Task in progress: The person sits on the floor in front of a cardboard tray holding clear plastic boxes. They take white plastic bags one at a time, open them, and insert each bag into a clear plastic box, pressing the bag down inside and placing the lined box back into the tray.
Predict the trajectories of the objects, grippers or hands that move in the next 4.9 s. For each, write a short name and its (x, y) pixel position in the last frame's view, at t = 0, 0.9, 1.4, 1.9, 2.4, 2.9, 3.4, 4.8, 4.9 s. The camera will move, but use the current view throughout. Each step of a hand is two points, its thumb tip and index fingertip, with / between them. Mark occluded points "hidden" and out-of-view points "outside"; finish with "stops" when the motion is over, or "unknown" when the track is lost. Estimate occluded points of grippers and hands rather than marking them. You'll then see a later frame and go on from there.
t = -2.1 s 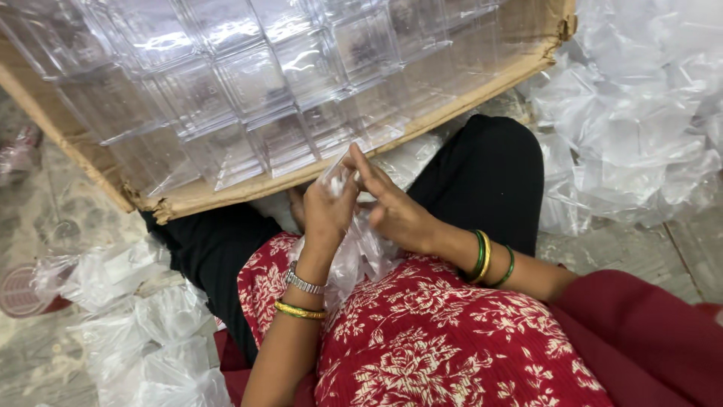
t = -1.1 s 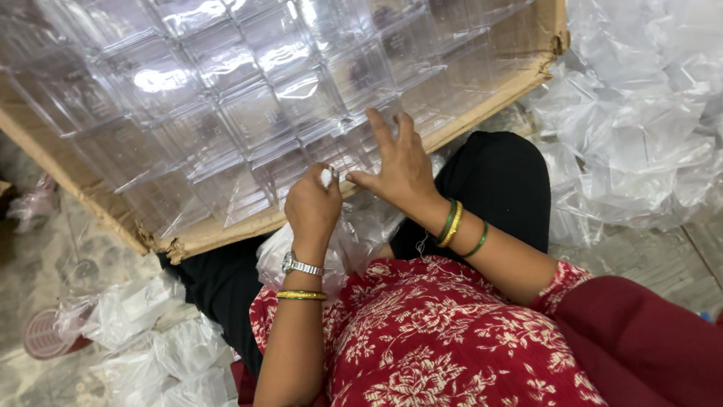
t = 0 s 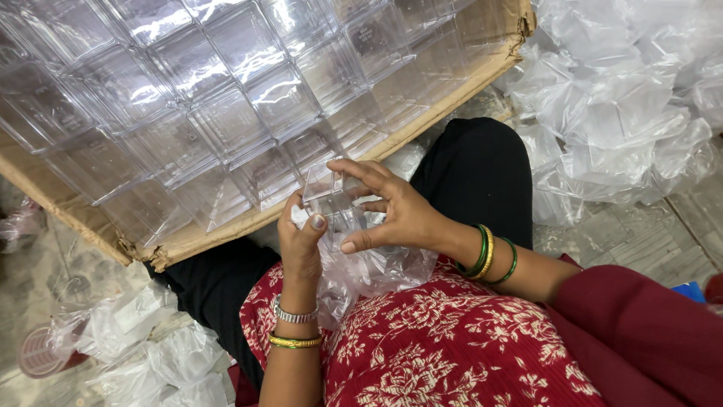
bunch of white plastic bags: (352, 267) (342, 248) (331, 269) (341, 276) (336, 284) (338, 294) (358, 246) (346, 259) (348, 255)
clear plastic box: (330, 198) (320, 147) (311, 157) (311, 157) (311, 157) (311, 157) hidden hidden hidden
thin translucent plastic bag: hidden hidden (382, 248) (399, 234) (404, 254) (389, 248) (353, 181) (484, 153) (522, 115)
left hand: (319, 217)/(318, 183) (304, 194)/(290, 179) (324, 207)/(296, 166) (327, 199)/(324, 186) (342, 198)/(334, 190) (326, 192)/(334, 198) (301, 166)/(303, 172) (351, 198)/(336, 186) (351, 203)/(331, 182)
right hand: (348, 251)/(332, 166) (323, 190)/(328, 106) (339, 199)/(333, 171) (369, 185)/(365, 153) (376, 179)/(372, 148) (380, 173)/(378, 179) (377, 121)/(388, 111) (525, 121)/(519, 124) (578, 102)/(572, 102)

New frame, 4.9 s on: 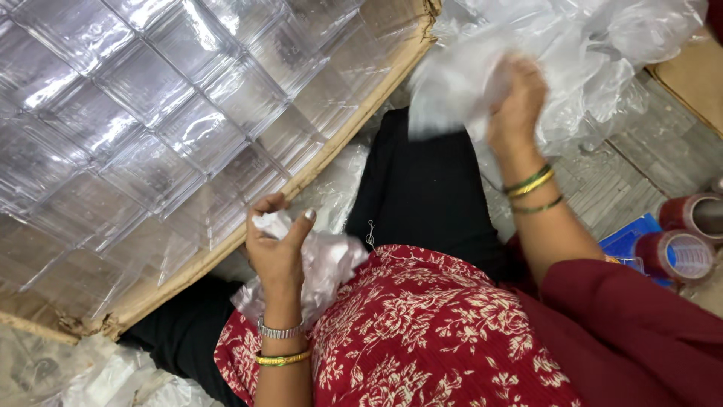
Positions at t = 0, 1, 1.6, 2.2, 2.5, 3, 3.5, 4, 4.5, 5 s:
bunch of white plastic bags: (316, 267) (237, 285) (197, 316) (188, 326) (179, 336) (309, 267) (325, 261) (337, 254) (340, 258) (323, 240)
clear plastic box: hidden hidden hidden (149, 171) (212, 201) (221, 209) stops
thin translucent plastic bag: hidden hidden hidden hidden hidden hidden (310, 245) (293, 257) (318, 237) (302, 195)
left hand: (308, 215)/(283, 199) (166, 254)/(149, 248) (204, 242)/(174, 238) (185, 250)/(158, 248) (164, 252)/(136, 257) (214, 226)/(237, 198) (288, 212)/(267, 208) (297, 197)/(286, 192) (277, 215)/(291, 208) (259, 178)/(257, 185)
right hand: (506, 64)/(500, 65) (252, 273)/(244, 255) (12, 139)/(3, 105) (161, 158)/(137, 119) (251, 197)/(214, 139) (293, 229)/(287, 192) (316, 200)/(308, 192) (335, 156)/(335, 162) (333, 156)/(327, 170) (296, 132)/(281, 105)

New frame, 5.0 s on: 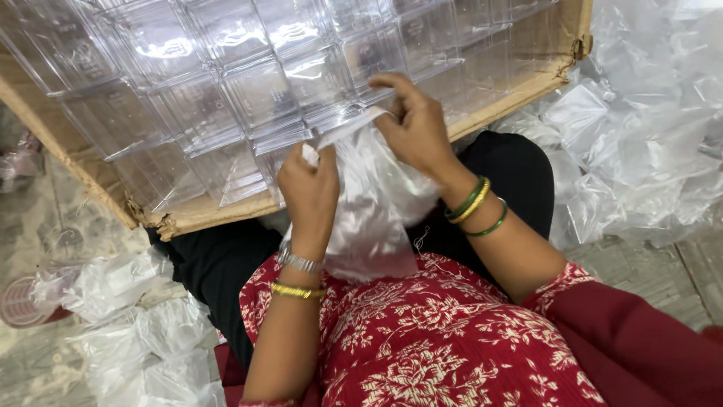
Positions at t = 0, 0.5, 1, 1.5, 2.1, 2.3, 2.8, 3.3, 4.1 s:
bunch of white plastic bags: (364, 232) (371, 230) (375, 254) (395, 253) (396, 250) (394, 251) (394, 258) (390, 267) (385, 279)
thin translucent plastic bag: (375, 187) (380, 193) (403, 237) (486, 252) (662, 138) (664, 164) stops
left hand: (330, 152)/(324, 157) (342, 159)/(332, 140) (354, 179)/(358, 176) (388, 186)/(389, 198) (388, 189)/(381, 194) (383, 189)/(379, 196) (394, 193)/(391, 199) (390, 199)/(382, 207) (363, 204)/(366, 208)
right hand: (381, 124)/(378, 93) (405, 138)/(398, 118) (427, 170)/(398, 169) (479, 210)/(469, 215) (674, 138)/outside (645, 134)/(705, 108) (413, 209)/(399, 190) (413, 209)/(407, 201) (412, 198)/(402, 210)

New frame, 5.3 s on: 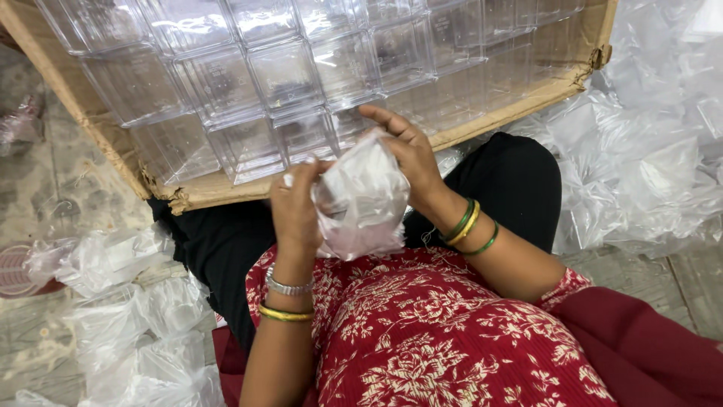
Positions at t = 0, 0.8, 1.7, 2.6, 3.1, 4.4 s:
bunch of white plastic bags: (359, 232) (387, 246) (388, 259) (389, 262) hidden (376, 239)
thin translucent plastic bag: (364, 194) (289, 170) (313, 193) (328, 244) (338, 247) (312, 174)
clear plastic box: hidden (387, 176) (390, 201) (377, 200) (383, 192) hidden
left hand: (315, 165)/(328, 167) (323, 173)/(338, 168) (341, 190)/(350, 181) (359, 206)/(365, 192) (360, 200)/(364, 184) (348, 196)/(352, 180)
right hand: (378, 140)/(361, 115) (402, 191)/(384, 146) (398, 232)/(386, 161) (397, 234)/(385, 160) (402, 235)/(392, 162) (402, 188)/(376, 188)

